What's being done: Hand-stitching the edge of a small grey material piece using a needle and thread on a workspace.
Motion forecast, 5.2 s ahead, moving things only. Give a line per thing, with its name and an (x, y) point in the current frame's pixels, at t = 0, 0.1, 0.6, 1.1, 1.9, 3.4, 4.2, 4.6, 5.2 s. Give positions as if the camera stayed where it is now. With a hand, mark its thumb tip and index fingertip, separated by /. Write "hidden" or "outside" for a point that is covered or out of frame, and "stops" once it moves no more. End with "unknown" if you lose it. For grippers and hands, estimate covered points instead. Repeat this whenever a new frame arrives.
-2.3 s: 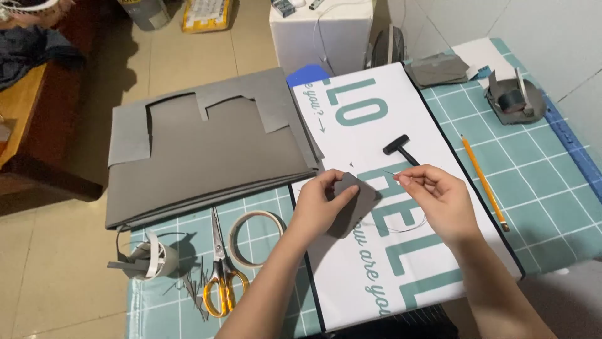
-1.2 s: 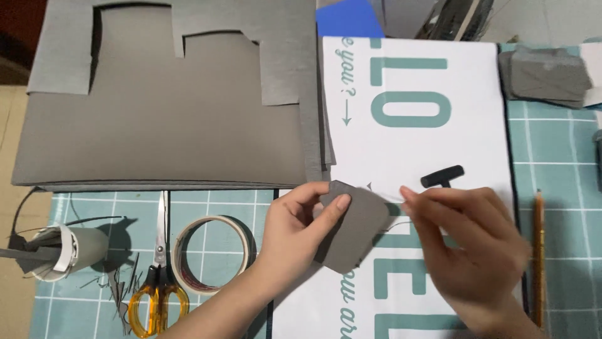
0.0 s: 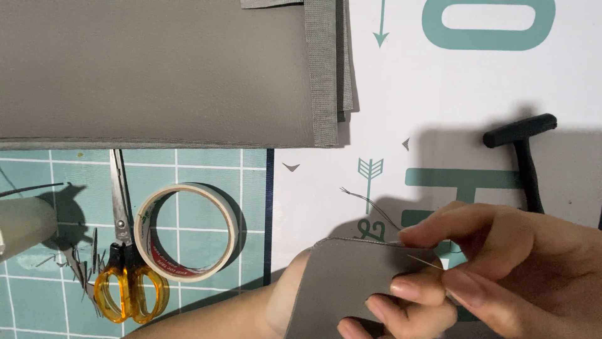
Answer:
small grey fabric piece: (350, 282) (349, 283) (404, 269) (398, 248) (400, 259) (432, 263) (421, 250) (430, 263) (324, 194)
sewing needle with thread: (426, 263) (425, 263) (458, 208) (465, 222) (421, 215) (433, 226) (439, 228) (426, 224) (469, 275)
left hand: (396, 233)/(399, 291) (396, 232)/(398, 290) (378, 222)/(374, 220) (388, 219)/(379, 216) (392, 228)/(378, 214) (393, 286)/(416, 248) (404, 266)/(417, 278) (407, 289)/(418, 255) (319, 224)/(323, 217)
right hand: (442, 272)/(428, 283) (443, 273)/(433, 283) (519, 215)/(507, 218) (484, 218)/(488, 216) (437, 229)/(449, 219) (426, 255)/(438, 254) (452, 267)/(435, 269) (436, 251)/(431, 247) (447, 215)/(433, 165)

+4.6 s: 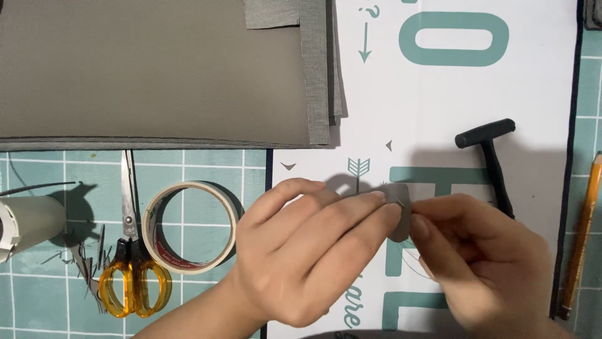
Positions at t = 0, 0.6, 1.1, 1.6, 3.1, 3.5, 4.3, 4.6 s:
small grey fabric piece: (395, 209) (314, 166) (351, 233) (356, 233) (404, 276) (369, 285) (361, 268) (371, 265)
sewing needle with thread: (403, 204) (438, 244) (444, 294) (437, 291) (420, 255) (410, 240) (396, 200) (405, 205)
left hand: (377, 226)/(387, 208) (309, 193)/(313, 183) (389, 295)/(404, 281) (392, 287)/(405, 292) (412, 275)/(408, 253) (399, 249)/(395, 241) (383, 213)/(372, 209) (394, 221)/(380, 214)
right hand: (411, 227)/(407, 225) (418, 193)/(406, 153) (461, 298)/(464, 284) (459, 285)/(453, 277) (440, 243)/(436, 244) (416, 234)/(420, 243) (409, 220)/(402, 212) (415, 214)/(409, 211)

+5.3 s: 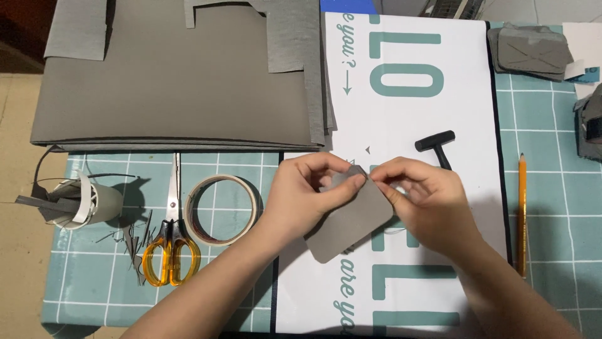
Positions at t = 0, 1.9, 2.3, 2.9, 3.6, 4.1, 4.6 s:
small grey fabric piece: (350, 217) (356, 194) (360, 207) (368, 186) (364, 179) (340, 167) (348, 175)
sewing needle with thread: (369, 176) hidden (472, 232) (388, 248) (347, 218) (342, 169) (375, 265)
left hand: (358, 188)/(351, 180) (350, 205)/(348, 187) (355, 188)/(339, 190) (354, 178)/(336, 181) (351, 163)/(358, 157) (309, 132)/(309, 139) (318, 136)/(320, 142)

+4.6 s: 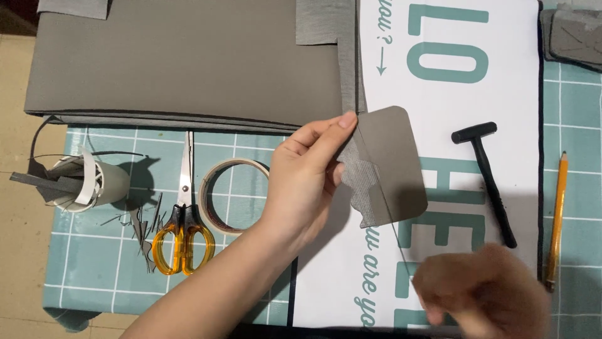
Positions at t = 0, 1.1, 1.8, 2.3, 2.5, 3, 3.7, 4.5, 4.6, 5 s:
small grey fabric piece: (381, 167) (421, 195) (416, 187) (416, 189) (415, 191) (425, 157) (432, 159) (441, 164) (435, 174) (422, 243)
sewing needle with thread: (406, 268) (431, 162) (423, 164) (420, 164) (418, 163) (423, 170) (421, 172) (435, 166) (425, 171) (446, 168)
left hand: (349, 120)/(350, 127) (407, 173)/(411, 157) (402, 167)/(402, 154) (402, 167)/(402, 154) (402, 167)/(402, 154) (406, 176)/(415, 167) (413, 180)/(425, 167) (410, 181)/(422, 174) (416, 186)/(428, 181) (432, 215)/(433, 211)
right hand: (453, 296)/(441, 302) (445, 174)/(450, 170) (434, 172)/(444, 168) (433, 171)/(437, 172) (435, 172)/(436, 172) (431, 178)/(441, 171) (430, 185)/(435, 177) (432, 177)/(434, 156) (429, 183)/(424, 173) (451, 159)/(459, 164)

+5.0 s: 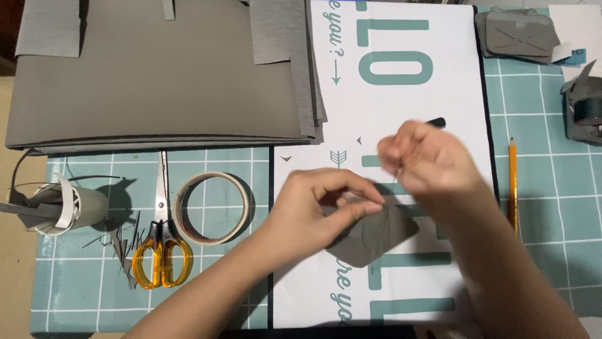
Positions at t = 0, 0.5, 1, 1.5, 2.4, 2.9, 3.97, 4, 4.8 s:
small grey fabric piece: (372, 232) (383, 267) (377, 261) (360, 225) (380, 208) (366, 206) (353, 207) (353, 207) (361, 170)
sewing needle with thread: (393, 162) (475, 128) (484, 127) (517, 128) (406, 188) (400, 254) (382, 186) (382, 185) (375, 195)
left hand: (378, 205)/(379, 202) (385, 233)/(388, 219) (371, 217)/(377, 201) (353, 185)/(361, 174) (360, 200)/(369, 204) (350, 231)/(369, 242) (351, 171)/(353, 167) (351, 171)/(353, 167) (355, 201)/(364, 187)
right hand: (397, 153)/(403, 157) (507, 75)/(505, 86) (507, 100)/(535, 91) (584, 63)/(573, 87) (456, 161)/(457, 163) (437, 209)/(431, 224) (394, 194)/(402, 189) (394, 194)/(401, 189) (377, 202)/(394, 198)

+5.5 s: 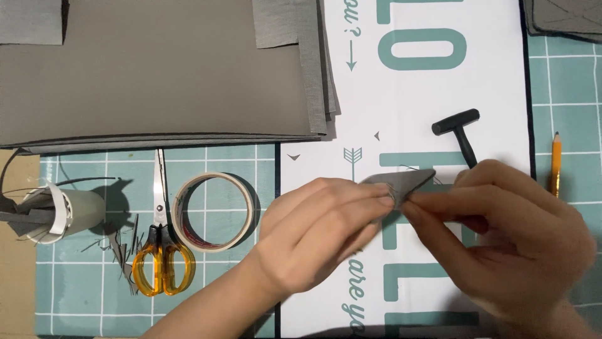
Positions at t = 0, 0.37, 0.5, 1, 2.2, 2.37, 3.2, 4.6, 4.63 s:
small grey fabric piece: (395, 186) (361, 168) (372, 169) (410, 262) (397, 253) (397, 255) (396, 254) (395, 272) (395, 272)
sewing needle with thread: (404, 200) (401, 194) (436, 212) (508, 188) (443, 323) (440, 322) (441, 322) (419, 232) (419, 233)
left hand: (380, 221)/(385, 202) (337, 179)/(336, 170) (344, 201)/(353, 187) (404, 289)/(377, 309) (381, 282)/(416, 299) (400, 285)/(417, 300) (404, 282)/(416, 300) (397, 242)/(400, 228) (397, 240)/(400, 227)
right hand: (402, 203)/(423, 193) (412, 211)/(424, 216) (445, 221)/(454, 221) outside outside/(453, 322) (457, 335)/(450, 313) outside/(455, 311) (441, 220)/(439, 223) (440, 218)/(439, 223)

